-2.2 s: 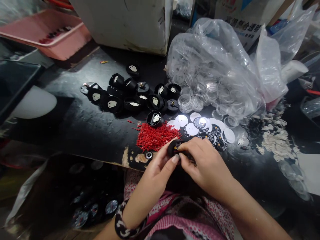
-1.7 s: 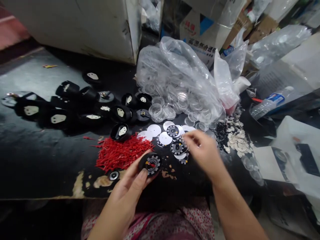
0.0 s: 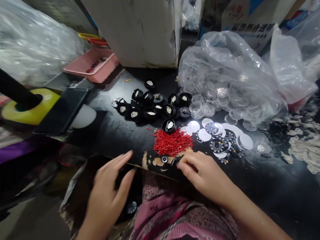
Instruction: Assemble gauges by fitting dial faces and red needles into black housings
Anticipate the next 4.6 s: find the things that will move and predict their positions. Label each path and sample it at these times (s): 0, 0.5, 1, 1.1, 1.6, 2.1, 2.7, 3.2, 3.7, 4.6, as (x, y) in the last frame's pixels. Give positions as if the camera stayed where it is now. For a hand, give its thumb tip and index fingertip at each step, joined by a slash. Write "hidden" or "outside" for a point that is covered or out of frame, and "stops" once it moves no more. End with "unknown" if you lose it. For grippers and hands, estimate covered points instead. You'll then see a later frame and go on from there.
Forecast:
black gauge housing: (169, 126) (159, 125) (177, 162) (176, 162) (182, 153) (189, 160) (177, 162) hidden hidden (165, 153)
black printed dial face: (213, 129) (214, 127) (213, 126) (214, 128) (199, 146) (189, 161) (177, 162) hidden hidden (163, 152)
left hand: (134, 168)/(133, 152) (163, 130)/(153, 111) (168, 152)/(180, 148) (167, 152)/(180, 151) (175, 149)/(182, 142) (192, 165)/(191, 150) (177, 163)/(177, 154) unknown
right hand: (183, 161)/(186, 171) (213, 131)/(213, 123) (214, 130)/(212, 119) (214, 129)/(213, 122) (202, 146)/(199, 143) (194, 157)/(197, 154) (194, 145)/(196, 148) (235, 161)/(235, 164) (262, 166)/(258, 166) (187, 145)/(188, 147)

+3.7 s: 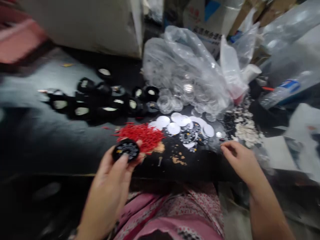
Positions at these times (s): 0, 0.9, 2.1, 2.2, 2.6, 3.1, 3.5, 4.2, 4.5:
black gauge housing: hidden (126, 153) (137, 153) (138, 153) (150, 149) (149, 152) (151, 149) (157, 151) (151, 143)
black printed dial face: hidden (122, 152) (134, 151) (135, 151) (147, 148) (148, 148) (149, 148) (158, 149) (149, 141)
red gauge needle: hidden hidden (154, 150) (154, 149) (152, 152) (152, 151) (153, 150) (158, 151) (151, 144)
clear plastic gauge cover: hidden hidden hidden hidden hidden hidden hidden (197, 110) (164, 136)
right hand: (217, 148)/(215, 149) (155, 142)/(155, 143) (157, 150)/(159, 152) (158, 149)/(159, 153) (157, 152)/(156, 157) (156, 157)/(160, 165) (158, 150)/(156, 153) (198, 110)/(197, 109) (169, 142)/(165, 136)

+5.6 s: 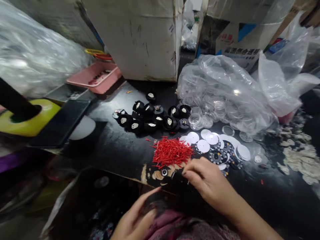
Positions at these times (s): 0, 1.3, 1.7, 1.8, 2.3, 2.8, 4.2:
black gauge housing: (135, 126) (153, 147) (181, 177) (179, 175) (180, 162) (191, 167) (197, 173)
black printed dial face: hidden hidden hidden hidden hidden (194, 168) (200, 176)
left hand: (151, 203)/(155, 186) (161, 155)/(156, 136) (181, 175)/(183, 166) (180, 173)/(181, 165) (171, 158)/(183, 155) (184, 166)/(185, 153) (196, 174)/(197, 162)
right hand: (184, 167)/(187, 177) (188, 182)/(186, 186) (196, 162)/(192, 154) (200, 154)/(198, 143) (201, 163)/(198, 162) (200, 164)/(198, 164) (201, 168)/(207, 170)

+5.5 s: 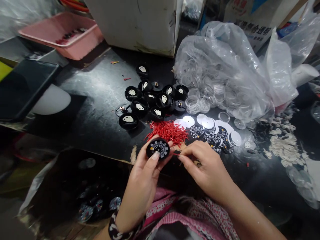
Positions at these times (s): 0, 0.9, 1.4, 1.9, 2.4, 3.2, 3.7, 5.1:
black gauge housing: (158, 149) (179, 154) (181, 150) (185, 153) (189, 152) (194, 157) (191, 158) (180, 175)
black printed dial face: (158, 149) (180, 157) (181, 151) (187, 154) (190, 153) (194, 158) (191, 159) (180, 176)
red gauge needle: (176, 155) (182, 160) (185, 157) (187, 155) (190, 154) (191, 157) (191, 159) hidden
clear plastic gauge cover: hidden hidden hidden (241, 124) (240, 135) (194, 158) (191, 159) (180, 176)
left hand: (162, 150)/(163, 140) (180, 158)/(182, 148) (180, 156)/(181, 146) (181, 157)/(179, 144) (183, 150)/(189, 144) (197, 163)/(196, 144) (195, 159)/(195, 146) (175, 161)/(185, 162)
right hand: (180, 156)/(181, 161) (185, 161)/(189, 170) (189, 153)/(190, 158) (238, 124)/(241, 122) (240, 130)/(241, 118) (199, 137)/(198, 151) (194, 146)/(188, 148) (176, 174)/(192, 174)

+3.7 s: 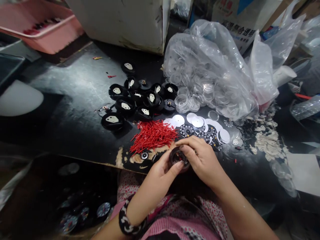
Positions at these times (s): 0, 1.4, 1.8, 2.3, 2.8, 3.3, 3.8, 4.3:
black gauge housing: (179, 158) (167, 176) (167, 185) hidden hidden hidden hidden hidden
black gauge housing: (113, 121) (113, 121) (113, 121) (113, 121) (116, 140) (162, 156) (170, 150) (171, 158)
black printed dial face: (179, 159) (167, 178) hidden hidden hidden hidden hidden hidden
black printed dial face: hidden hidden hidden hidden (201, 137) (181, 140) (172, 150) (172, 160)
clear plastic gauge cover: (179, 159) (167, 178) hidden hidden hidden hidden hidden hidden
left hand: (183, 159)/(184, 146) (161, 162)/(173, 163) (163, 174)/(170, 172) (88, 153)/(92, 142) (120, 137)/(114, 132) (148, 146)/(162, 143) (167, 151)/(169, 139) (174, 162)/(174, 149)
right hand: (182, 145)/(176, 148) (163, 176)/(180, 174) (161, 181)/(178, 188) (170, 169)/(166, 182) (194, 135)/(192, 129) (188, 140)/(188, 137) (178, 146)/(178, 146) (177, 157)/(178, 152)

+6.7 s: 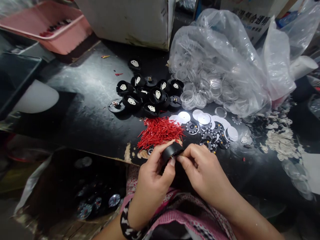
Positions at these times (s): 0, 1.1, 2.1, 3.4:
black gauge housing: (172, 151) (182, 150) (183, 155) hidden
clear plastic gauge cover: (221, 113) (221, 112) (184, 155) hidden
left hand: (175, 156)/(176, 146) (177, 151)/(177, 139) (186, 156)/(188, 142) unknown
right hand: (180, 156)/(185, 166) (218, 111)/(223, 108) (187, 138)/(188, 149) (201, 130)/(200, 128)

